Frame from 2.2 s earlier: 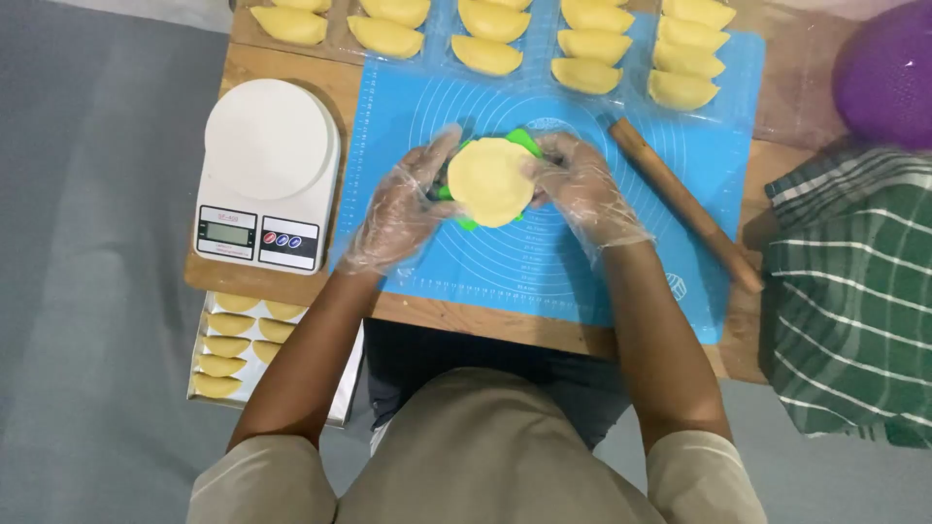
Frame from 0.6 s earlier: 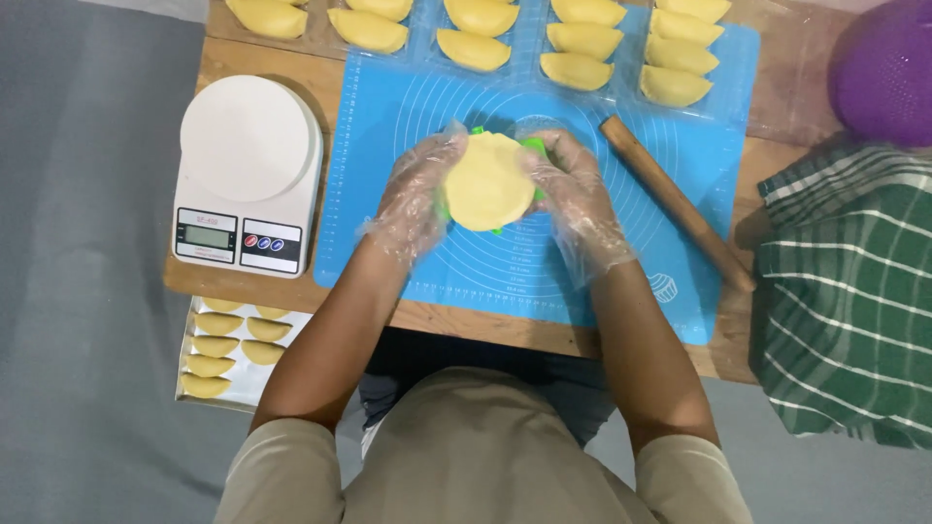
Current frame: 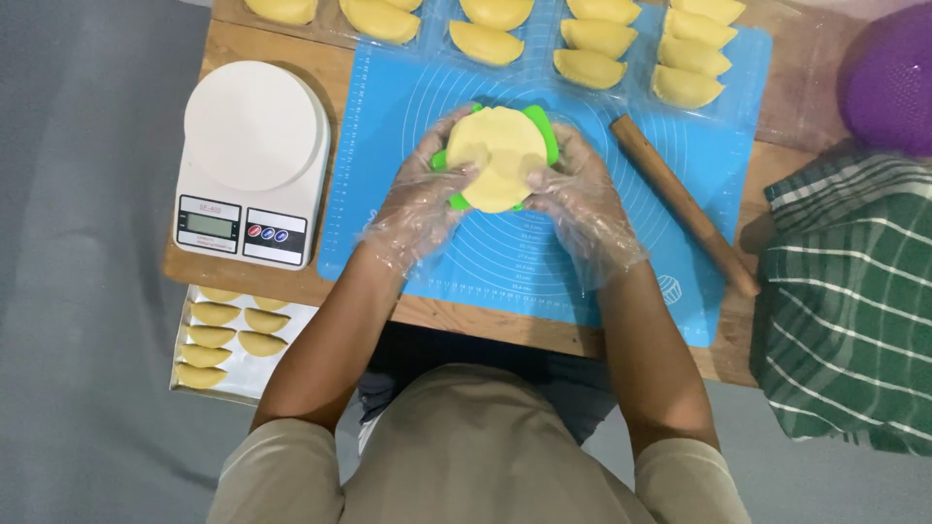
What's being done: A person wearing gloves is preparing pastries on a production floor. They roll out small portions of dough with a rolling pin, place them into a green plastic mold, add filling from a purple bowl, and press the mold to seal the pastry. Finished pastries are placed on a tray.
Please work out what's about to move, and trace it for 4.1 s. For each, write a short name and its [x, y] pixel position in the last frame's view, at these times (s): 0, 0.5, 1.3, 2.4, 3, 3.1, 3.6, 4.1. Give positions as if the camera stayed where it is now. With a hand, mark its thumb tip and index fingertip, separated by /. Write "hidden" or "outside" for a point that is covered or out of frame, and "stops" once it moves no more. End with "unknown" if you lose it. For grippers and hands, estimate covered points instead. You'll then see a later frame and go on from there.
green plastic pastry mold: [495, 157] [495, 153] [500, 162] [479, 133] [499, 128] [495, 129] [500, 132] [505, 121]
yellow dough round / pastry: [497, 159] [495, 154] [503, 165] [486, 131] [500, 125] [497, 124] [503, 124] [507, 111]
left hand: [483, 163]/[472, 111] [493, 182]/[471, 108] [477, 137]/[484, 137] [464, 118]/[469, 119] [469, 137]/[475, 115] [469, 138]/[466, 119] [474, 137]/[479, 127] [482, 133]/[498, 118]
right hand: [513, 165]/[528, 126] [506, 176]/[537, 109] [533, 161]/[533, 124] [465, 201]/[477, 161] [471, 181]/[490, 157] [482, 181]/[489, 160] [473, 184]/[489, 152] [468, 195]/[490, 146]

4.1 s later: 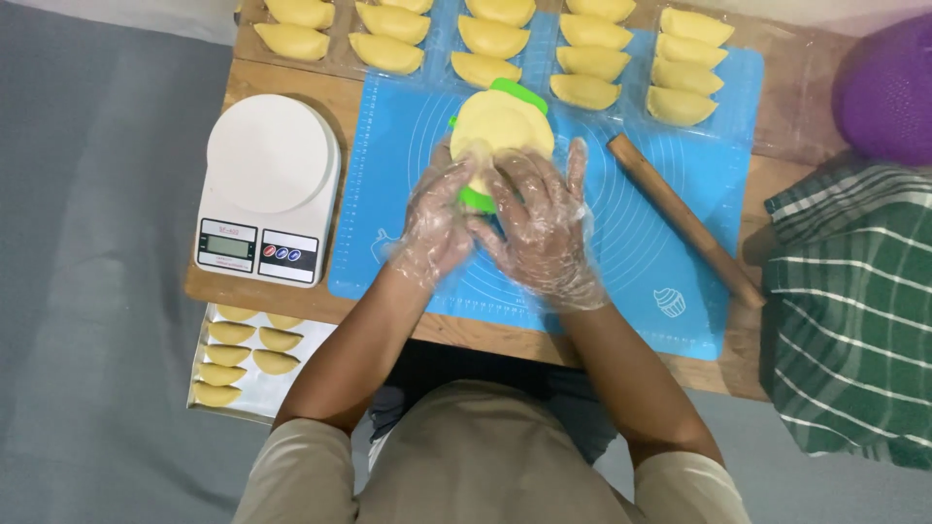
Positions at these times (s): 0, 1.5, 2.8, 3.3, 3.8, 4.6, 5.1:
green plastic pastry mold: [499, 144] [492, 135] [511, 139] [511, 137] [501, 138] [484, 151] [455, 158]
yellow dough round / pastry: [501, 135] [503, 131] [510, 133] [511, 133] [504, 131] [491, 154] [455, 159]
left hand: [478, 156]/[493, 142] [496, 147]/[491, 133] [486, 161]/[497, 138] [493, 154]/[488, 131] [485, 151]/[483, 129] [463, 161]/[469, 143] [430, 151]/[445, 129]
right hand: [465, 214]/[485, 168] [463, 199]/[489, 165] [469, 196]/[499, 167] [466, 203]/[492, 160] [463, 210]/[485, 156] [463, 219]/[474, 173] [543, 178]/[560, 127]

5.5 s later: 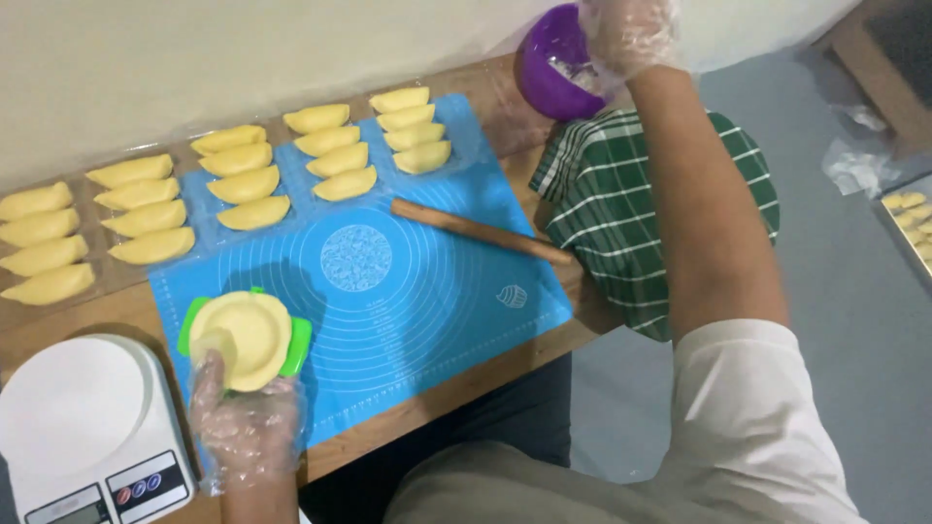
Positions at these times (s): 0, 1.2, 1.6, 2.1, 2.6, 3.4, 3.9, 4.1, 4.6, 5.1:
green plastic pastry mold: [243, 339] [312, 299] [325, 294] [324, 294] [337, 271] [498, 109] [536, 84] [532, 89] [542, 98] [543, 108]
yellow dough round / pastry: [240, 341] [311, 301] [322, 297] [322, 297] [336, 272] [495, 108] [535, 81] [531, 87] [539, 95] [539, 107]
metal spoon: hidden [629, 41] [622, 51] [613, 64] [590, 40] outside outside outside outside [594, 85]
portion of shredded white filling: hidden hidden hidden hidden [572, 35] hidden hidden hidden outside hidden
left hand: [218, 351]/[211, 316] [292, 304]/[280, 278] [304, 298]/[300, 274] [304, 295]/[298, 271] [321, 271]/[317, 255] [437, 83]/[460, 75] [484, 49]/[505, 45] [481, 53]/[504, 52] [496, 57]/[518, 62] [498, 67]/[535, 72]

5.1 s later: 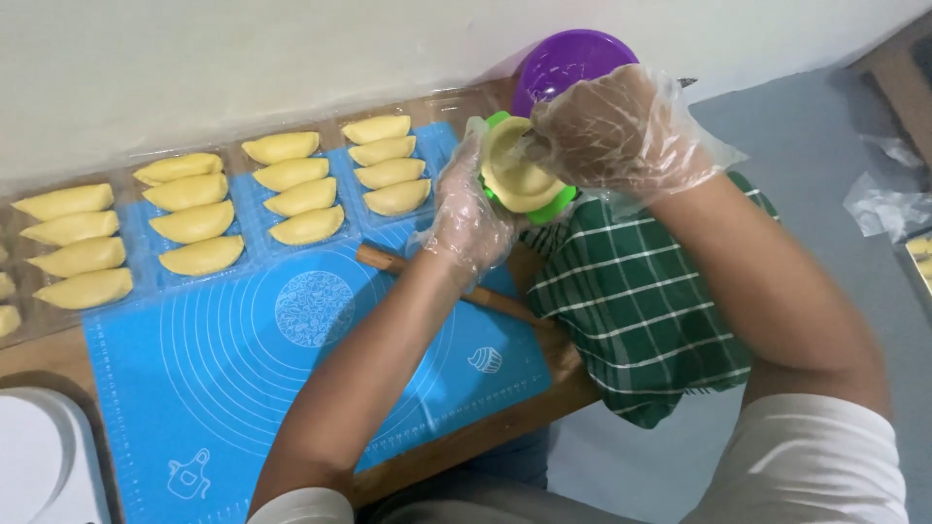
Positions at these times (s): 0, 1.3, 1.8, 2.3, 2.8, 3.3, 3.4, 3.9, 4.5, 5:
green plastic pastry mold: [524, 167] [520, 173] [472, 191] [347, 313] [254, 420] [245, 439] [241, 444] [239, 448] [224, 444] [210, 445]
yellow dough round / pastry: [520, 166] [520, 170] [474, 190] [351, 314] [254, 420] [245, 439] [238, 445] [240, 450] [224, 444] [211, 444]
metal spoon: [597, 119] [552, 131] [582, 112] [602, 140] stops
portion of shredded white filling: hidden [527, 174] [476, 194] [351, 323] [251, 428] [237, 442] [237, 444] [234, 452] [221, 445] [208, 445]
left hand: [473, 119]/[517, 124] [484, 150]/[508, 132] [425, 183]/[443, 165] [278, 321]/[310, 260] [142, 416]/[224, 367] [153, 434]/[204, 399] [145, 439]/[208, 396] [137, 444]/[209, 393] [125, 448]/[183, 392] [119, 448]/[163, 406]
right hand: [561, 111]/[555, 114] [527, 139]/[577, 115] [580, 114]/[612, 115] [372, 381]/[370, 336] [224, 521]/[193, 480] outside outside outside/[183, 497] [253, 502]/[239, 433] [225, 510]/[179, 438]

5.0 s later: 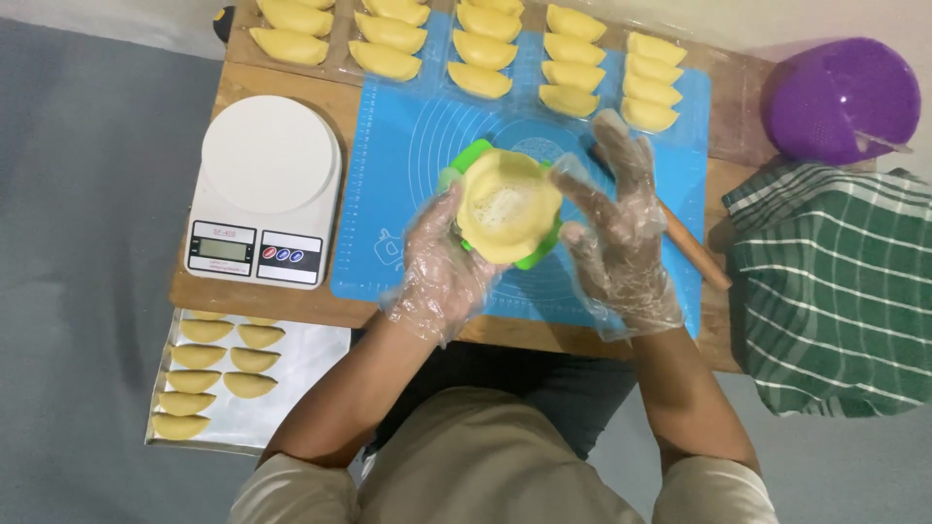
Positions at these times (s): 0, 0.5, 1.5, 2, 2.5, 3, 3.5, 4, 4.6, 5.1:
green plastic pastry mold: [505, 205] [499, 198] [518, 176] [521, 167] [533, 167] [539, 149] [541, 149] [523, 162] stops
yellow dough round / pastry: [507, 205] [500, 198] [517, 152] [521, 158] [534, 159] hidden hidden hidden hidden hidden
left hand: [460, 165]/[477, 159] [450, 175]/[466, 159] [528, 198]/[472, 129] [550, 183]/[516, 149] [522, 168]/[528, 149] [539, 141]/[534, 124] [514, 137]/[534, 128] [497, 128]/[510, 113] [499, 126]/[504, 118] [512, 129]/[509, 128]
right hand: [569, 237]/[550, 168] [567, 202]/[581, 169] [527, 166]/[530, 135] [571, 108]/[539, 144] [559, 126]/[553, 153] [546, 127]/[538, 145] [533, 141]/[547, 142] [548, 144]/[548, 136] [549, 140]/[542, 123] [537, 141]/[533, 114]

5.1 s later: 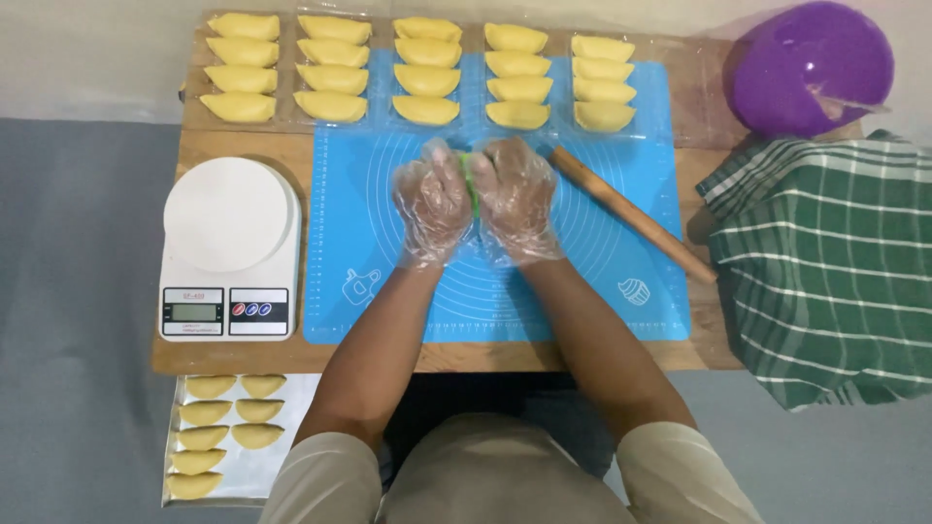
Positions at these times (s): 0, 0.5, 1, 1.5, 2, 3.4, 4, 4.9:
green plastic pastry mold: [467, 178] [484, 147] [493, 176] [467, 154] [432, 139] [429, 169] [411, 184] hidden
yellow dough round / pastry: hidden [475, 125] hidden hidden hidden [436, 168] [391, 217] [236, 482]
strip of excess dough: hidden hidden hidden [512, 158] [470, 188] [473, 213] hidden hidden
left hand: [446, 153]/[442, 152] [498, 159]/[479, 133] [497, 166]/[503, 131] [467, 141]/[468, 116] [416, 131]/[413, 122] [367, 153]/[357, 134] [391, 237]/[395, 199] [243, 475]/[234, 481]
right hand: [478, 159]/[464, 135] [532, 141]/[536, 123] [485, 147]/[490, 138] [529, 139]/[513, 129] [460, 175]/[472, 169] [464, 188]/[467, 188] [456, 206]/[463, 212] unknown

